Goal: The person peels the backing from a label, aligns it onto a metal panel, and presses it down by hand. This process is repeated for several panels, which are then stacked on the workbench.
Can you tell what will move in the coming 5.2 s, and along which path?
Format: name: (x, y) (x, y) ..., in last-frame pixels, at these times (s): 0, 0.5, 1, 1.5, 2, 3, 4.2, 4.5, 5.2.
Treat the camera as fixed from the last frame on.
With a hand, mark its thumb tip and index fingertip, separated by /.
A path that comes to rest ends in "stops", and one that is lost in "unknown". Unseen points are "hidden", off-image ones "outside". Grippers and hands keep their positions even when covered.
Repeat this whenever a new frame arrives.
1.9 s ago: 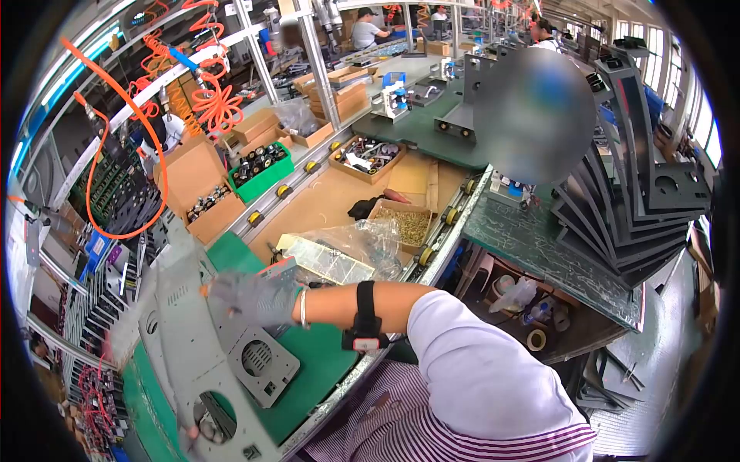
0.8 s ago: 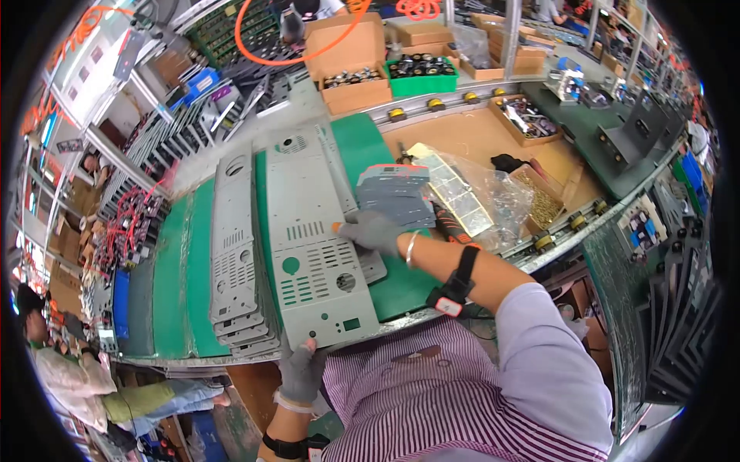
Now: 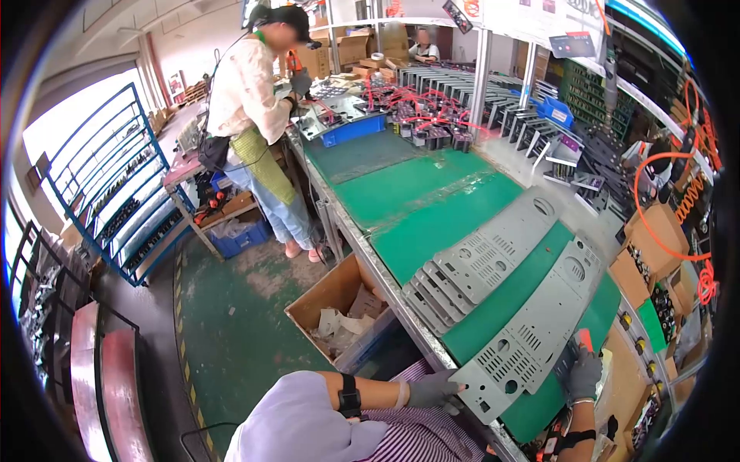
long grey perforated metal panel: (541, 323) (530, 334) stops
grey and orange control label: (582, 345) (534, 362) (546, 345) (524, 348) (520, 360) (496, 404) (482, 393) stops
white label backing paper: hidden hidden (546, 343) (523, 343) (504, 356) (383, 333) hidden hidden hidden
left hand: (465, 384)/(471, 380) (515, 354)/(513, 373) (529, 409)/(528, 394) (523, 401)/(523, 392) (491, 349)/(495, 339) (407, 363)/(405, 362) (463, 374)/(454, 376) stops
right hand: (581, 360)/(584, 348) (542, 386)/(542, 377) (558, 363)/(529, 338) (546, 362)/(512, 346) (530, 372)/(517, 350) (489, 434)/(508, 404) (503, 411)/(503, 414) stops

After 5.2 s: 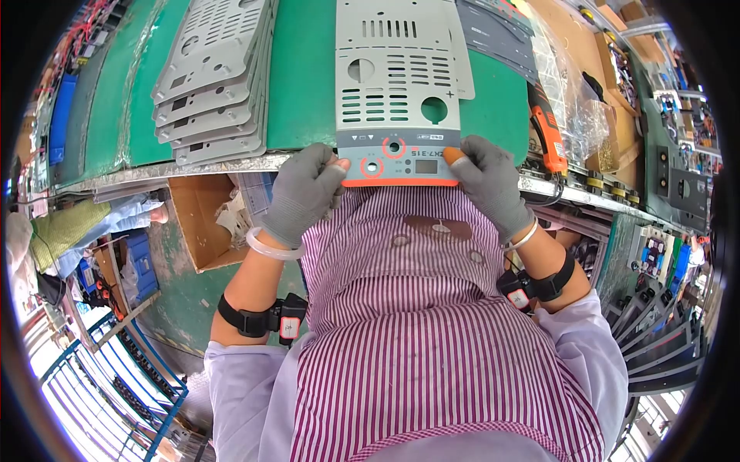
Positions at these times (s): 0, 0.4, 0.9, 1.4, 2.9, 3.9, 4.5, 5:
long grey perforated metal panel: (392, 30) (392, 30) (392, 30) (392, 30) hidden (625, 151) (667, 176) (575, 44)

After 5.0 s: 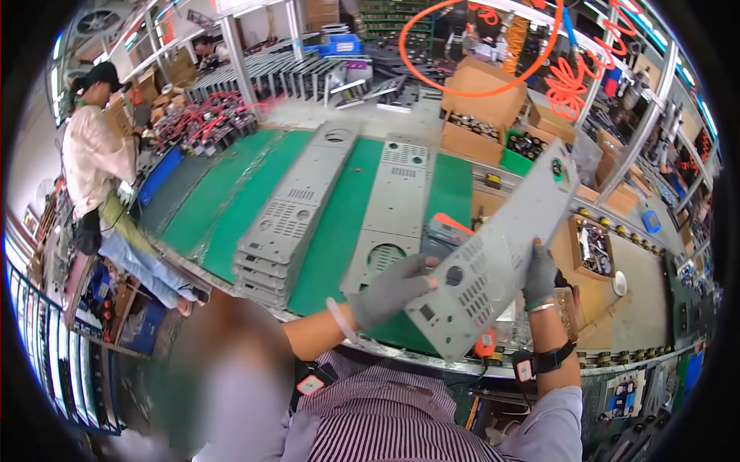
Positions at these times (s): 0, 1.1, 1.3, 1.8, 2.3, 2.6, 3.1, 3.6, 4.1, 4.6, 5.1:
long grey perforated metal panel: (503, 252) (302, 188) stops
long grey perforated metal panel: (394, 210) (394, 210) (394, 210) (394, 210) (394, 210) (389, 216) (380, 210) (348, 246) (375, 239) (378, 246) (375, 246)
grey and orange control label: hidden hidden hidden hidden hidden hidden hidden hidden (453, 235) (448, 229) (360, 282)
left hand: (436, 283)/(440, 266) (253, 217)/(254, 214) (252, 218)/(250, 216) (199, 223)/(219, 242) (200, 257)/(227, 288) (320, 279)/(328, 276) (321, 275)/(331, 263) (203, 249)/(192, 224) (327, 311)/(332, 295) (337, 317)/(330, 295) (326, 285)/(342, 297)
right hand: (537, 241)/(528, 236) (371, 305)/(377, 277) (373, 305)/(376, 275) (370, 304)/(375, 274) (371, 305)/(373, 276) (367, 306)/(371, 275) (405, 283)/(414, 236) (461, 285)/(475, 256) (393, 252)/(403, 245) (448, 243)/(452, 233) (386, 296)/(373, 283)

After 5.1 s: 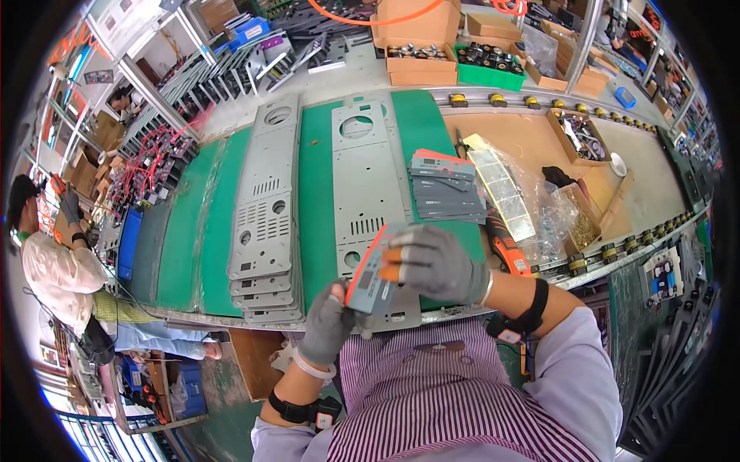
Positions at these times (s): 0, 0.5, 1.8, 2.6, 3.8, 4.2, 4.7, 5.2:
grey and orange control label: (373, 269) (333, 271) (325, 335) (377, 317) stops
white label backing paper: hidden (336, 265) (310, 326) (255, 358) hidden hidden hidden hidden
left hand: (336, 286)/(359, 290) (393, 323)/(378, 317) (286, 329)/(279, 323) (280, 363)/(275, 359) (346, 315)/(343, 321) stops
right hand: (407, 269)/(387, 263) (357, 308)/(339, 281) (335, 326)/(323, 325) (409, 351)/(388, 302) (418, 303)/(424, 300) stops

